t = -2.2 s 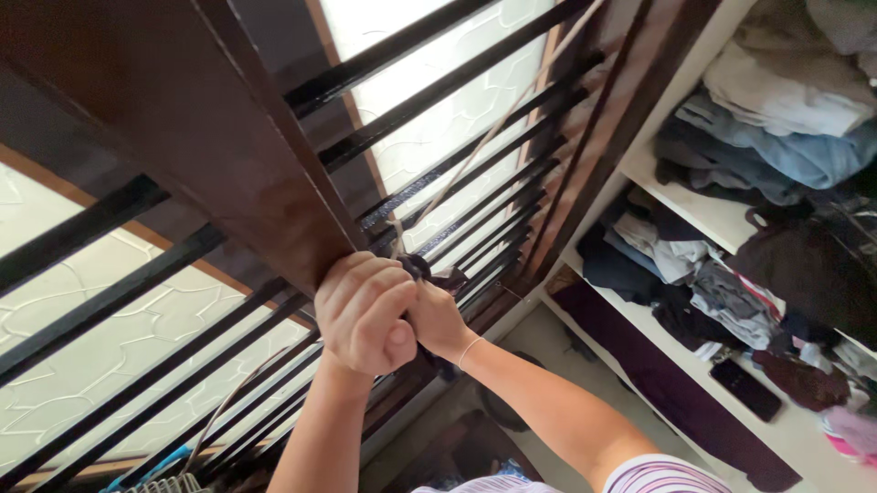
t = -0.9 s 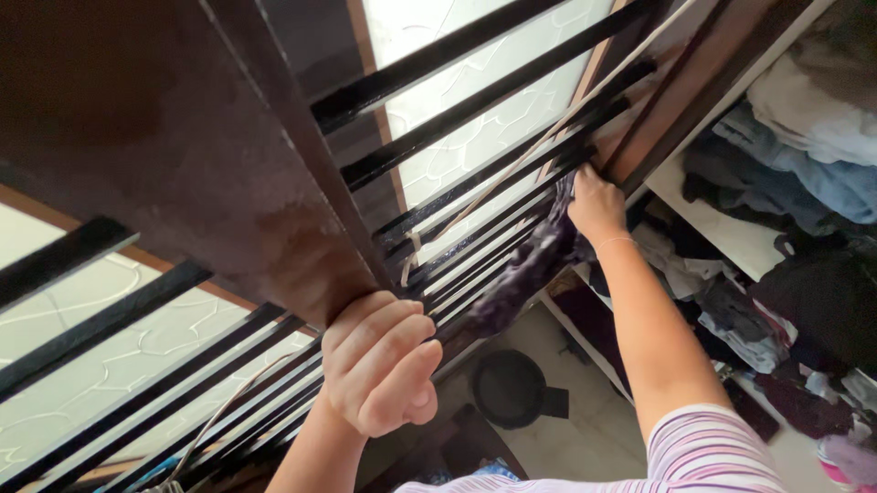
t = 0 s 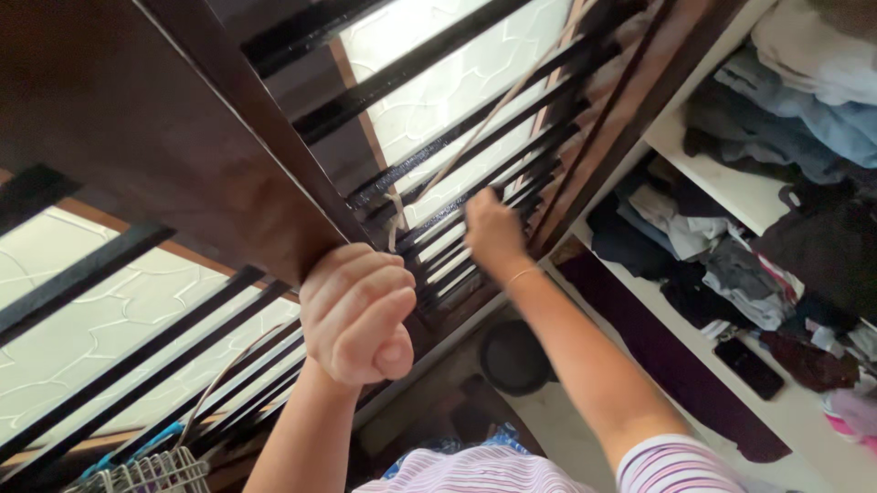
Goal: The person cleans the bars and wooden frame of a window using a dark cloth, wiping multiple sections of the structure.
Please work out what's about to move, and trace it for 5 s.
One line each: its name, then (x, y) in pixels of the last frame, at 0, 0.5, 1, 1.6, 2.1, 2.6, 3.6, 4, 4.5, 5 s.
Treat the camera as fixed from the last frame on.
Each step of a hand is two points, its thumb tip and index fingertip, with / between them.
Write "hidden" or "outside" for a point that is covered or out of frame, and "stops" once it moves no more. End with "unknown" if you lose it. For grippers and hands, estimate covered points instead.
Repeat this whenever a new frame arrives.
dark purple patterned cloth: (496, 205) (416, 290) (421, 296) (526, 228) (516, 244) (432, 330) (272, 192) (360, 246) (408, 324) (425, 312)
left hand: (399, 329)/(401, 286) (393, 341)/(392, 290) (402, 326)/(401, 291) (404, 326)/(406, 300) (410, 305)/(414, 282) (404, 292)/(404, 263) (313, 375)/(256, 336) (278, 382)/(215, 311) (391, 315)/(367, 284) (360, 350)/(317, 329)
right hand: (476, 223)/(475, 216) (421, 313)/(409, 297) (418, 289)/(417, 285) (553, 183)/(553, 174) (510, 212)/(508, 205) (407, 302)/(404, 289) (172, 4)/outside (340, 266)/(328, 250) (403, 310)/(395, 306) (459, 255)/(447, 224)

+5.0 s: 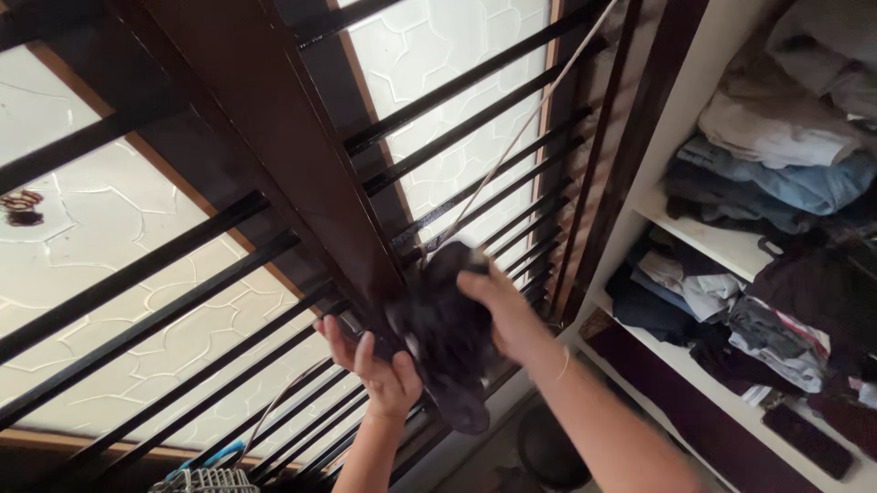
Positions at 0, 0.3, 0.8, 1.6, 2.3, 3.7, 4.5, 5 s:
dark purple patterned cloth: (447, 329) (395, 229) (374, 225) (376, 238) (420, 273) (414, 242) (425, 290) (428, 215)
left hand: (398, 351)/(366, 331) (378, 332)/(334, 310) (422, 306)/(366, 309) (371, 294)/(322, 302) (349, 339)/(325, 320) (364, 341)/(340, 310) (380, 363)/(344, 330) (383, 352)/(353, 316)
right hand: (468, 278)/(459, 260) (329, 112)/(347, 35) (298, 238)/(319, 149) (314, 298)/(341, 237) (354, 332)/(355, 259) (359, 303)/(375, 265) (342, 256)/(351, 207) (340, 277)/(342, 229)

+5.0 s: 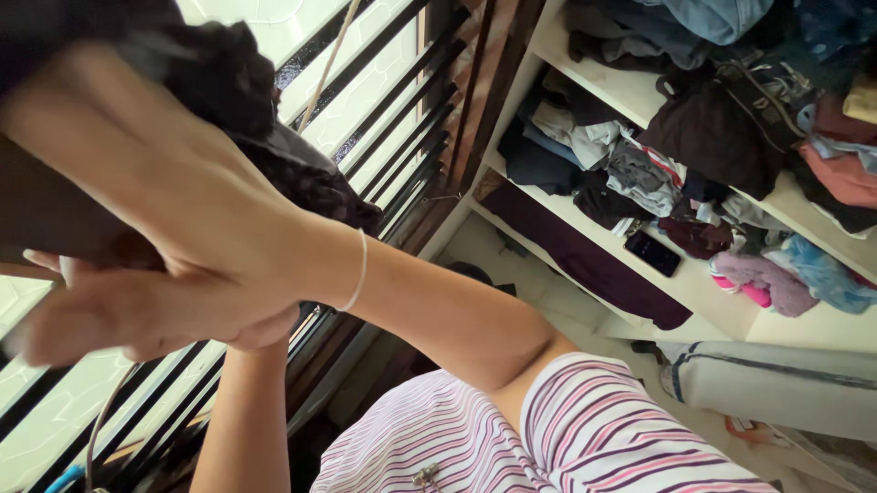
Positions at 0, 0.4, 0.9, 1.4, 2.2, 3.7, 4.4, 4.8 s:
dark purple patterned cloth: (226, 103) (267, 210) (222, 142) (282, 226) (328, 252) (440, 119) (406, 138) (333, 213)
left hand: (229, 314)/(162, 278) (215, 310)/(152, 276) (231, 274)/(177, 261) (221, 290)/(181, 256) (212, 279)/(171, 244) (250, 234)/(216, 243) stops
right hand: (67, 244)/(69, 148) outside (229, 273)/(193, 163) (279, 182)/(261, 161) (286, 197)/(283, 206) (433, 65)/(429, 36) (382, 104)/(379, 84) (345, 240)/(323, 216)

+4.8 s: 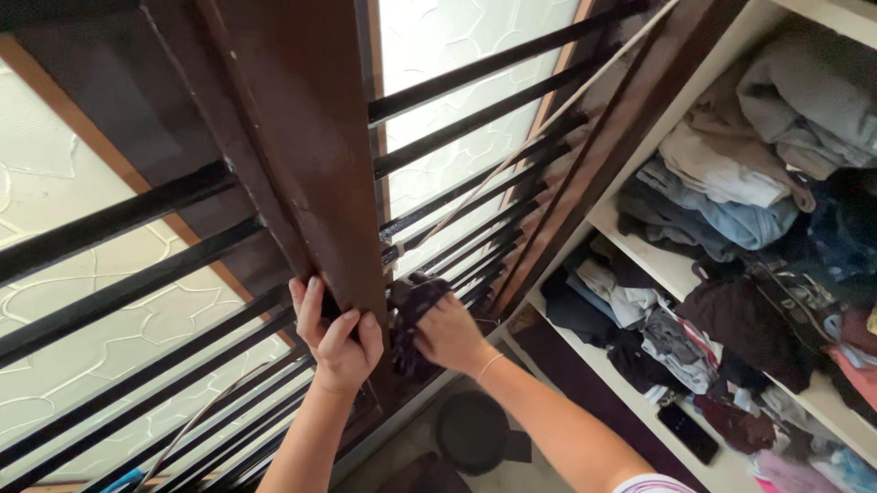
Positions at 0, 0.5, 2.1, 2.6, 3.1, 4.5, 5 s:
dark purple patterned cloth: (415, 312) (514, 236) (584, 181) (550, 235) (580, 168) (570, 161) (532, 247)
right hand: (417, 339)/(407, 313) (520, 210)/(527, 181) (607, 136)/(635, 115) (554, 201)/(573, 184) (637, 38)/(675, 26) (609, 55)/(622, 59) (534, 216)/(548, 208)

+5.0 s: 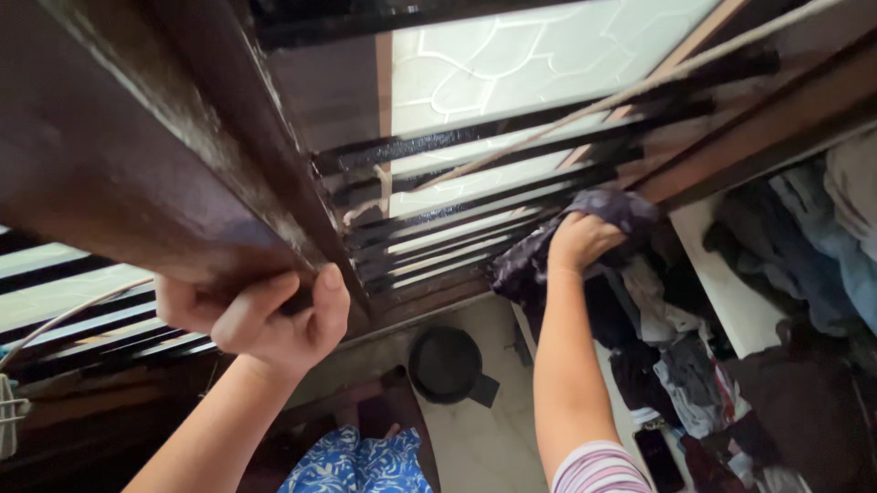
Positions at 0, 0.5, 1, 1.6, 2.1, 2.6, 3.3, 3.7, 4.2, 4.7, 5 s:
dark purple patterned cloth: (562, 244) (536, 268) (514, 251) (496, 259) (409, 298) (495, 350) outside (639, 27) (668, 90) (544, 69) (671, 109)
left hand: (328, 269)/(270, 281) (341, 251)/(320, 256) (336, 256)/(316, 258) (339, 267)/(316, 271) (332, 267)/(311, 265) (378, 417)/(237, 318) (265, 261)/(244, 227) (285, 264)/(267, 241) (294, 256)/(277, 231) (290, 252)/(278, 226) (293, 250)/(282, 226)
right hand: (584, 210)/(607, 208) (608, 241)/(607, 258) (550, 212)/(573, 198) (570, 182)/(579, 167) (449, 256)/(455, 258) (666, 253)/(664, 223) outside unknown

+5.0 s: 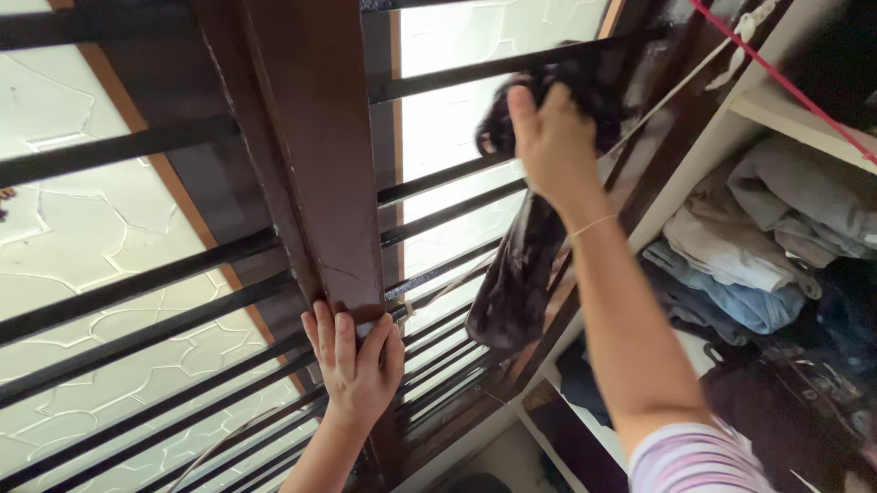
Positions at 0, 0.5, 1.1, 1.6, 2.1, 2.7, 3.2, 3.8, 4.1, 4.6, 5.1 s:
dark purple patterned cloth: (534, 199) (543, 206) (512, 189) (556, 182) (572, 170) (577, 225) (482, 263) (486, 284) (505, 305) (570, 283) (532, 263)
right hand: (519, 88)/(542, 101) (549, 124)/(560, 140) (459, 167)/(490, 176) (542, 149)/(598, 112) (659, 85)/(659, 75) (603, 191)/(613, 177) (447, 232)/(449, 215) (476, 207)/(485, 231) (528, 254)/(536, 254) (640, 198)/(618, 201) (542, 180)/(569, 174)

